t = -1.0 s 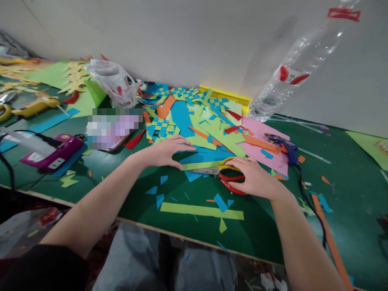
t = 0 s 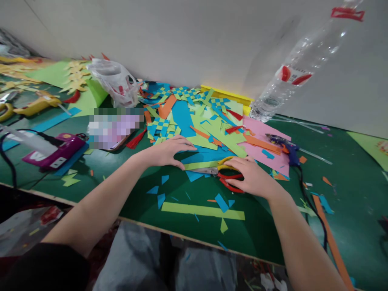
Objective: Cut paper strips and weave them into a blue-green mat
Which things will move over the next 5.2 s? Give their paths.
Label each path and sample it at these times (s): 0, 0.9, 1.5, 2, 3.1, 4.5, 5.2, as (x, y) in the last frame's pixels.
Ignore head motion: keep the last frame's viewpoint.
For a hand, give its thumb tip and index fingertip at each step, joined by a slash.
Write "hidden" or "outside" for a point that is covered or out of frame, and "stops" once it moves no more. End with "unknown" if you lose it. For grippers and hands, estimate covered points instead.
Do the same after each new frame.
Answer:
scissors with red and yellow handles: (218, 172) (217, 174) (217, 173) (220, 173) (216, 175) (211, 177) (240, 149)
left hand: (187, 169)/(197, 151) (188, 169)/(198, 152) (188, 169)/(198, 152) (187, 168)/(197, 152) (192, 168)/(201, 157) (192, 167)/(201, 156) (193, 170)/(192, 164)
right hand: (225, 180)/(221, 167) (224, 182)/(219, 169) (224, 181)/(219, 169) (227, 181)/(224, 171) (222, 182)/(220, 171) (218, 185)/(215, 174) (243, 159)/(249, 149)

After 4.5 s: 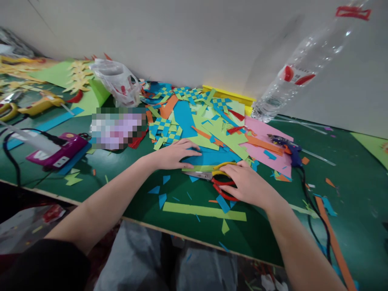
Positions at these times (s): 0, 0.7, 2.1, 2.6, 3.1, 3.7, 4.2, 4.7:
scissors with red and yellow handles: (213, 177) (242, 149) (243, 147) (242, 148) (246, 144) (239, 150) (228, 155) (226, 156)
light green paper strip: (207, 168) (211, 167) (211, 166) (211, 161) (211, 159) (212, 148) stops
left hand: (194, 168)/(202, 157) (194, 170)/(194, 164) (186, 165)/(190, 159) (184, 156)/(190, 157) (184, 159)/(189, 155) (196, 146)/(193, 146) (201, 148)/(198, 150) (202, 151)/(202, 151)
right hand: (220, 186)/(216, 175) (245, 160)/(251, 149) (244, 157)/(253, 146) (244, 158)/(251, 147) (247, 155)/(257, 145) (238, 163)/(252, 145) (229, 168)/(238, 147) (228, 169)/(236, 149)

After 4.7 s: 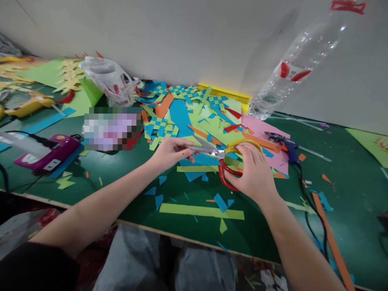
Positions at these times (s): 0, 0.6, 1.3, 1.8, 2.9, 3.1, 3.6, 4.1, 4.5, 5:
scissors with red and yellow handles: (222, 155) (223, 155) (223, 155) (223, 156) (235, 146) (235, 146) (226, 153) (223, 156) stops
left hand: (198, 151)/(198, 151) (197, 151)/(198, 150) (198, 150)/(198, 150) (198, 150)/(198, 150) (195, 143)/(193, 148) (195, 141)/(192, 145) (194, 142)/(192, 142) (195, 146)/(196, 145) stops
right hand: (225, 168)/(233, 147) (226, 168)/(233, 148) (227, 167)/(234, 150) (227, 166)/(234, 151) (238, 158)/(244, 143) (238, 158)/(243, 142) (227, 166)/(236, 147) (224, 169)/(232, 151) (225, 170)/(230, 152) (224, 171)/(229, 153)

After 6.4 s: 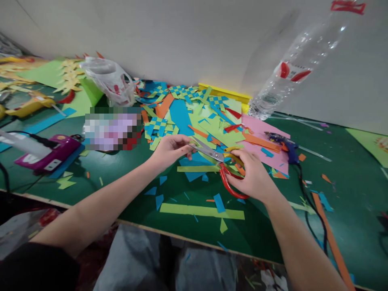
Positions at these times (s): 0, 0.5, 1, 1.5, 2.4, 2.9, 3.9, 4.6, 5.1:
scissors with red and yellow handles: (222, 159) (226, 154) (224, 156) (223, 157) (222, 158) (222, 157) (246, 136) (254, 133) (284, 135)
light green paper strip: (208, 157) (208, 151) (207, 150) (207, 151) (207, 151) (207, 151) (212, 144) (212, 149) (212, 151)
right hand: (225, 173)/(227, 155) (229, 167)/(233, 152) (226, 168)/(233, 149) (226, 169)/(230, 151) (225, 170)/(229, 153) (227, 168)/(230, 154) (245, 154)/(253, 141) (252, 150)/(262, 138) (273, 139)/(276, 146)

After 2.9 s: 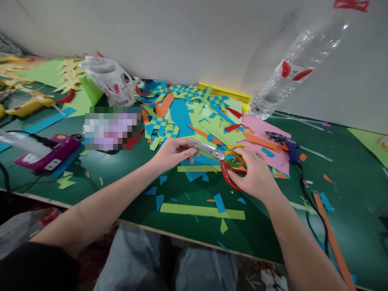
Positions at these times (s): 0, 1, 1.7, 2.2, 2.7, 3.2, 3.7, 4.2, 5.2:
scissors with red and yellow handles: (223, 157) (247, 136) (256, 133) (286, 135) (298, 137) (272, 133) (233, 149) (230, 151) (234, 151)
light green paper strip: (208, 151) (212, 144) (212, 149) (212, 151) (204, 142) stops
left hand: (198, 151)/(198, 152) (194, 145)/(198, 142) (198, 150)/(191, 149) (191, 146)/(189, 147) (180, 140)/(184, 139) (178, 138)/(183, 136) (182, 135)/(183, 135) stops
right hand: (227, 168)/(231, 153) (246, 154)/(254, 141) (253, 150)/(263, 138) (274, 139)/(277, 146) (284, 139)/(285, 147) (264, 140)/(266, 144) (235, 159)/(244, 144) (238, 158)/(243, 146) (247, 156)/(245, 145)

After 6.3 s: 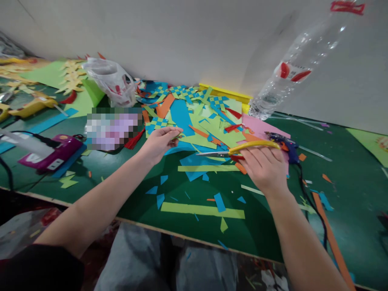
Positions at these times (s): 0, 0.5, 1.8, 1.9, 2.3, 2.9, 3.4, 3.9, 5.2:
scissors with red and yellow handles: (230, 154) (230, 153) (248, 146) stops
light green paper strip: (199, 141) (198, 140) (203, 154) stops
light green paper strip: (207, 168) (207, 168) (207, 168) (207, 168) (207, 168) (211, 169) (207, 157) (208, 148) (201, 152)
left hand: (181, 131)/(182, 131) (176, 127)/(178, 127) (194, 162)/(194, 155) (194, 161)/(194, 155) (196, 170)/(198, 160) (197, 171)/(196, 167) (191, 134)/(193, 148) (196, 145)/(194, 154) (202, 156)/(199, 157)
right hand: (244, 158)/(239, 151) (241, 158)/(239, 149) (252, 153)/(264, 146) (253, 155)/(262, 150) (238, 161)/(231, 156) (229, 171)/(228, 169) (235, 160)/(234, 160) (237, 156)/(235, 156) (227, 169)/(226, 167)

